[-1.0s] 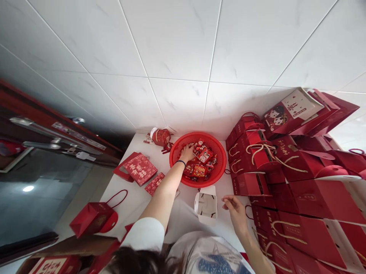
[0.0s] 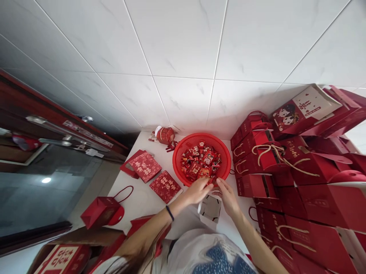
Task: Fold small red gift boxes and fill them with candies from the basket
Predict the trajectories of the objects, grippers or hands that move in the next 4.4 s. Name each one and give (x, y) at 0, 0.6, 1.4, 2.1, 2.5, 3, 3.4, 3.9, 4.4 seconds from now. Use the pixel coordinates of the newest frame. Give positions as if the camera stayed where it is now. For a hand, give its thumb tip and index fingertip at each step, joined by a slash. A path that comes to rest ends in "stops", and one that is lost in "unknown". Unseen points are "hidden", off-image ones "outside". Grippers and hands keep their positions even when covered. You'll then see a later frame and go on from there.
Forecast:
bunch of red wrapped candies: (212, 183) (229, 199) (229, 201) (232, 205) (228, 199) (231, 202) (229, 203) (232, 206) (226, 221)
red and gold candy packet: hidden hidden hidden hidden hidden hidden (202, 166) (205, 177) (207, 207)
left hand: (212, 183)/(214, 184) (203, 172)/(202, 163) unknown
right hand: (217, 180)/(213, 179) (228, 191)/(228, 194) (231, 191)/(223, 193) (231, 195)/(225, 196) (225, 195)/(224, 192) (225, 199)/(226, 197) (226, 201)/(225, 198) (230, 201)/(229, 199) (219, 219)/(221, 219)

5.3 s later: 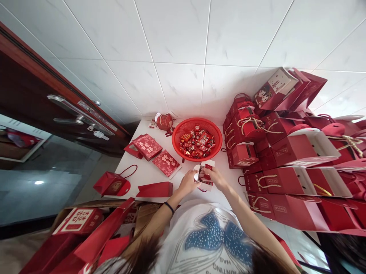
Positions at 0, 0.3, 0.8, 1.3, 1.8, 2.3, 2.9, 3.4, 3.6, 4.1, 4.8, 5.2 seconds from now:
small red gift box with cord handles: (204, 175) (205, 176) (205, 176) (205, 175) (204, 175) (202, 177) (202, 183) (202, 185) (202, 185) (201, 182) (200, 179) (198, 179)
bunch of red wrapped candies: (206, 173) (205, 176) (206, 176) (205, 177) (203, 177) (202, 177) (201, 181) hidden hidden hidden hidden hidden
left hand: (198, 183)/(199, 172) (197, 184)/(199, 173) (198, 186)/(201, 175) (198, 186)/(200, 176) (195, 182)/(198, 176) (192, 180)/(195, 177) (191, 181)/(196, 169) (196, 197)/(201, 182) (194, 199)/(202, 182) (200, 184)/(200, 170) (197, 175)/(196, 168) (196, 175)/(192, 168)
right hand: (203, 169)/(203, 172) (210, 170)/(209, 174) (212, 177)/(208, 176) (202, 177)/(198, 176) (201, 181)/(199, 180) (211, 180)/(211, 176) (209, 186)/(211, 178) (208, 184)/(211, 173) (205, 187)/(204, 181) (207, 185)/(203, 179) (206, 186)/(206, 185) (206, 181)/(206, 181)

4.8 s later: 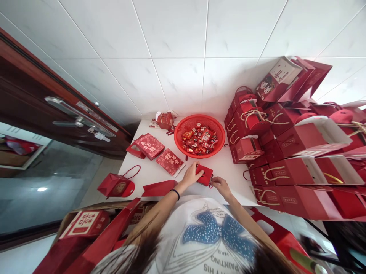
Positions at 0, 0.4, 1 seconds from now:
right hand: (211, 182)/(211, 181) (211, 177)/(211, 178) (212, 171)/(212, 172)

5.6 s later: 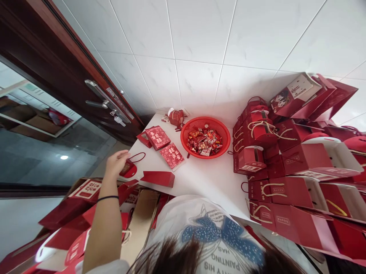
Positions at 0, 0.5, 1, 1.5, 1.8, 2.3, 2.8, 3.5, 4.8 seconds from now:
small red gift box with gold emblem: (127, 168) (119, 166) (144, 146) (196, 175) (203, 174) (200, 174) (197, 175) (197, 178) (199, 167)
left hand: (132, 151)/(129, 151) (135, 155)/(123, 153) (137, 138)/(141, 145) (194, 158)/(195, 172) (190, 160)/(189, 163) (198, 172)/(200, 168) (193, 171)/(193, 171) (189, 182)/(190, 165) (189, 159)/(193, 158)

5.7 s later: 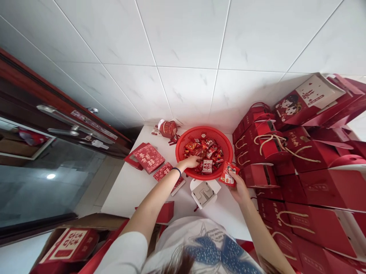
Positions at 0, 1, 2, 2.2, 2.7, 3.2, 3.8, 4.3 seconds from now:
red snack packet with cartoon print: (229, 174) (223, 180) (226, 183) (227, 183) (228, 186) (231, 189) stops
few small wrapped candies: hidden hidden (196, 157) (196, 158) (201, 184) (206, 192) stops
left hand: (198, 162)/(203, 158) (200, 167)/(201, 162) (197, 160)/(197, 159) (198, 158)/(198, 156) (203, 187)/(208, 185) (206, 181)/(210, 180) (188, 153)/(193, 153) (196, 163)/(199, 161)
right hand: (227, 171)/(227, 169) (224, 179)/(221, 176) (227, 182)/(227, 181) (227, 182)/(227, 180) (227, 184)/(228, 183) (231, 187)/(231, 186) stops

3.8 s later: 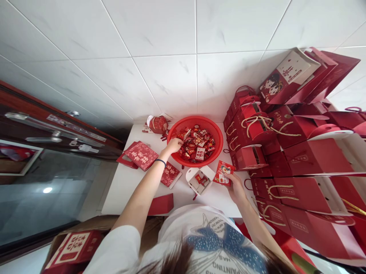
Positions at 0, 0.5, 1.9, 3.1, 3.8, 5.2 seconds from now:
red snack packet with cartoon print: (224, 173) (223, 173) (199, 180) (199, 184) (200, 185) hidden
left hand: (180, 146)/(185, 145) (190, 154)/(192, 152) (188, 185)/(191, 178) (187, 190)/(189, 177) (191, 189)/(193, 180) (195, 186)/(195, 176)
right hand: (223, 174)/(224, 172) (223, 174)/(223, 171) (202, 183)/(201, 173) (205, 184)/(202, 180) (210, 187)/(210, 180) (204, 188)/(208, 175)

